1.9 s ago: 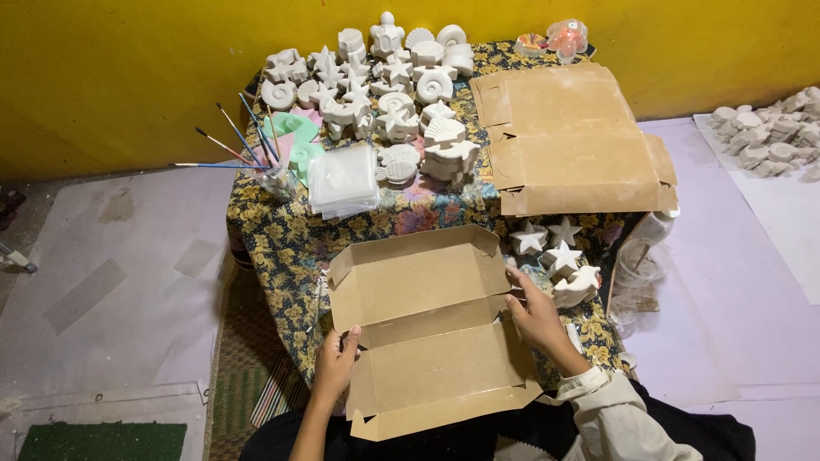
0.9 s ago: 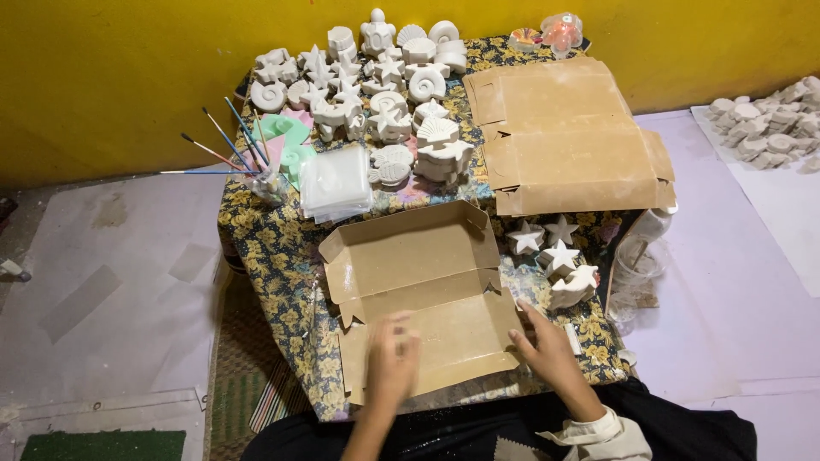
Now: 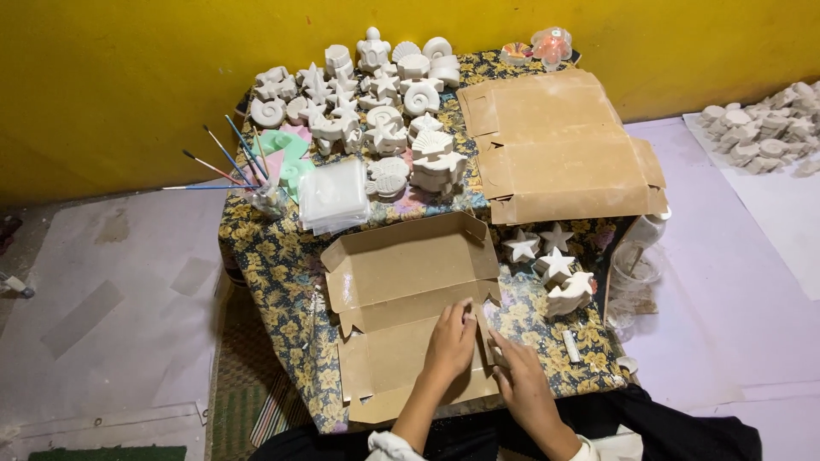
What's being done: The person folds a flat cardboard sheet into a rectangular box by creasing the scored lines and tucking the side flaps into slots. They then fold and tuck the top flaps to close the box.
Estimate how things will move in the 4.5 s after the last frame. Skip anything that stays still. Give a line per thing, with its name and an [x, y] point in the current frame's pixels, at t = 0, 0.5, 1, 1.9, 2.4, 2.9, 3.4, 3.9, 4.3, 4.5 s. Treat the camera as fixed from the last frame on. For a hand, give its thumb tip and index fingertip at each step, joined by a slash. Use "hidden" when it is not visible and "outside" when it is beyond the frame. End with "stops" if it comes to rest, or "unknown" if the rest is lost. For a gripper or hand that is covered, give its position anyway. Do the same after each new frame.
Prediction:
left hand: [471, 315]/[471, 300] [486, 348]/[483, 338] [489, 349]/[492, 341] [492, 352]/[490, 341] [488, 353]/[492, 339] [434, 360]/[438, 338] [350, 395]/[342, 382] [368, 395]/[373, 377] [377, 396]/[377, 379] [380, 391]/[374, 380]
right hand: [497, 371]/[493, 330] [517, 362]/[538, 335] [503, 373]/[506, 354] [492, 357]/[497, 348] [493, 348]/[493, 352] [506, 351]/[506, 346] [403, 390]/[399, 373] [374, 408]/[385, 398] [385, 401]/[392, 407] [382, 405]/[384, 410]

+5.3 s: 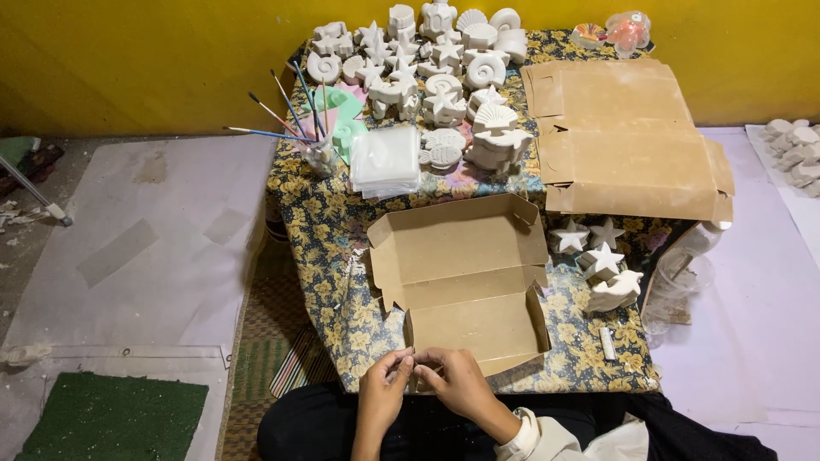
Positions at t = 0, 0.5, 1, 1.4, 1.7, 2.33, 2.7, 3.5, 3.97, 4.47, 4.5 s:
left hand: [411, 358]/[413, 351] [413, 357]/[414, 352] [408, 358]/[415, 354] [413, 358]/[418, 362] [413, 358]/[417, 365] [419, 361]/[421, 371] [412, 361]/[415, 362] [417, 363]/[419, 365] stops
right hand: [416, 368]/[409, 369] [412, 390]/[420, 384] [421, 378]/[407, 369] [414, 371]/[413, 368] [421, 365]/[425, 371] [426, 360]/[430, 364] [426, 360]/[424, 350] [421, 352]/[422, 333] [422, 359]/[426, 335] [420, 349]/[422, 334] [421, 349]/[422, 334]

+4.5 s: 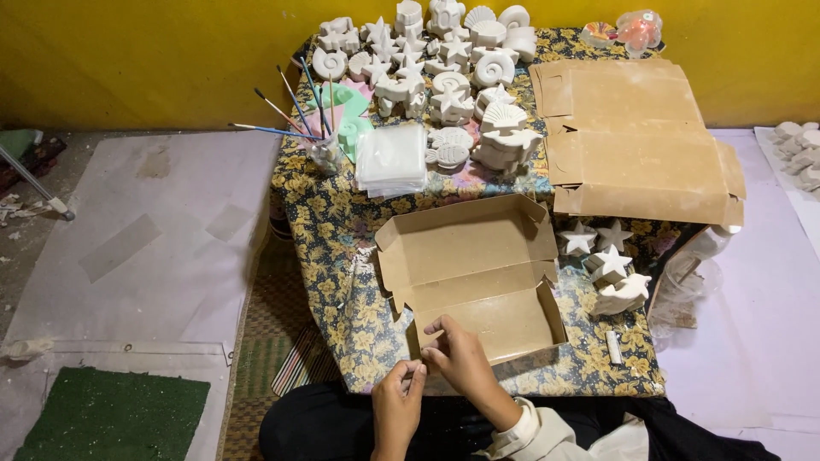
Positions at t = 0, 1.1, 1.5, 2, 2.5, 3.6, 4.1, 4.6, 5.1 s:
left hand: [424, 367]/[425, 369] [437, 376]/[433, 370] [433, 365]/[415, 342] [413, 361]/[408, 343] [437, 360]/[408, 326] [443, 388]/[415, 330] [418, 382]/[401, 332] [462, 380]/[404, 327] [559, 348]/[534, 329]
right hand: [427, 351]/[428, 336] [430, 363]/[434, 352] [484, 334]/[488, 317] [544, 345]/[542, 327] [543, 354]/[549, 324] [527, 385]/[545, 331] [552, 395]/[538, 332] [532, 365]/[564, 317] [549, 302]/[546, 295]

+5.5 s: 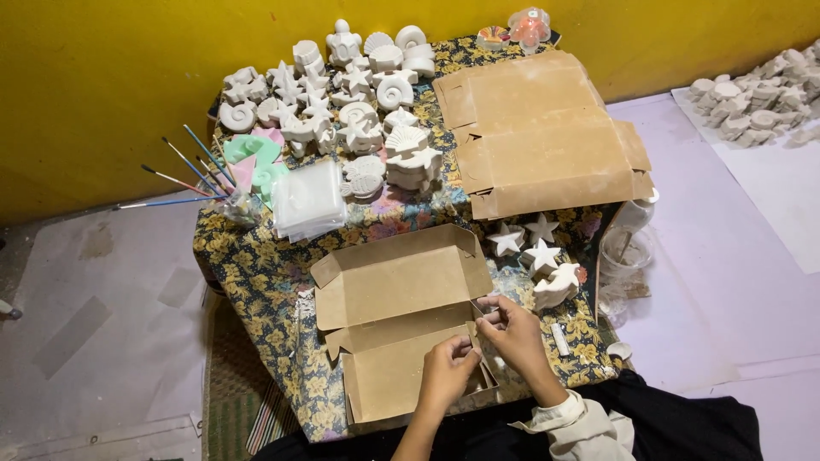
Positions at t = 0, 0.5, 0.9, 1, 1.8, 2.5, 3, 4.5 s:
left hand: [479, 350]/[478, 341] [481, 350]/[479, 337] [472, 354]/[476, 331] [475, 351]/[476, 329] [480, 346]/[476, 327] [478, 346]/[479, 327] [330, 358]/[321, 340] [339, 347]/[343, 339]
right hand: [479, 322]/[477, 304] [479, 322]/[474, 307] [475, 332]/[467, 316] [475, 332]/[469, 318] [476, 334]/[471, 329] [480, 327]/[477, 314] [481, 316]/[486, 315] [363, 363]/[366, 381]

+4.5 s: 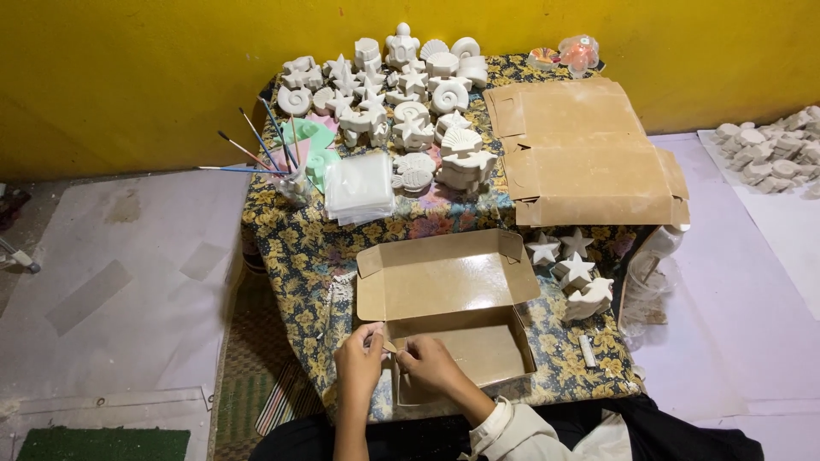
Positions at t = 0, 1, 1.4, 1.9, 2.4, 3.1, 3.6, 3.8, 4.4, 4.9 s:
left hand: [379, 334]/[381, 327] [393, 351]/[386, 338] [393, 351]/[382, 341] [391, 351]/[381, 337] [389, 338]/[387, 339] [386, 345]/[387, 351] [396, 348]/[391, 353] stops
right hand: [400, 352]/[403, 370] [395, 349]/[403, 369] [400, 348]/[406, 366] [400, 346]/[406, 362] [399, 345]/[410, 359] [399, 346]/[409, 360] [398, 343]/[407, 353] [398, 343]/[406, 354] [395, 346]/[404, 360] [396, 345]/[399, 359]

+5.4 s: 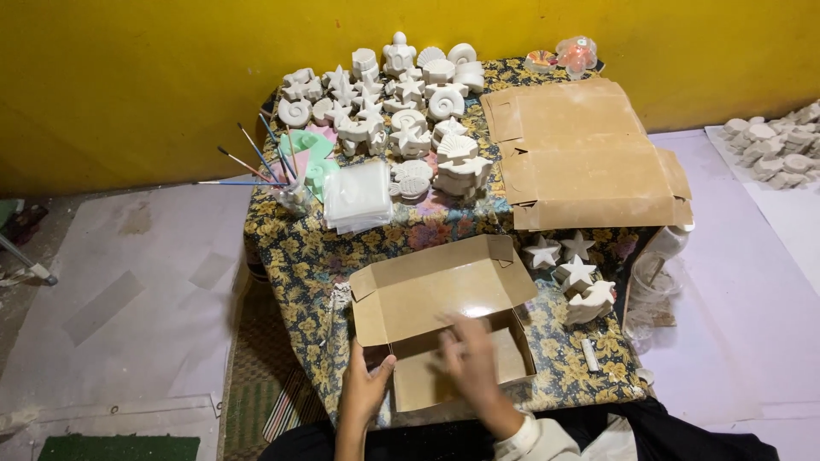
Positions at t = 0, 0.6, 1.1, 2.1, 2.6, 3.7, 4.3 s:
brown cardboard box: [448, 327] [451, 333] [453, 355] [456, 360] [460, 368] [460, 367] [463, 362]
left hand: [392, 354]/[360, 329] [395, 333]/[375, 318] [415, 339]/[398, 328] [402, 349]/[372, 327] [405, 366]/[382, 335] [544, 374]/[510, 387] [534, 366]/[521, 361]
right hand: [446, 337]/[437, 317] [501, 297]/[509, 281] [493, 324]/[500, 301] [514, 331]/[518, 296] [510, 350]/[512, 308] [550, 364]/[546, 324] [554, 359]/[543, 354]

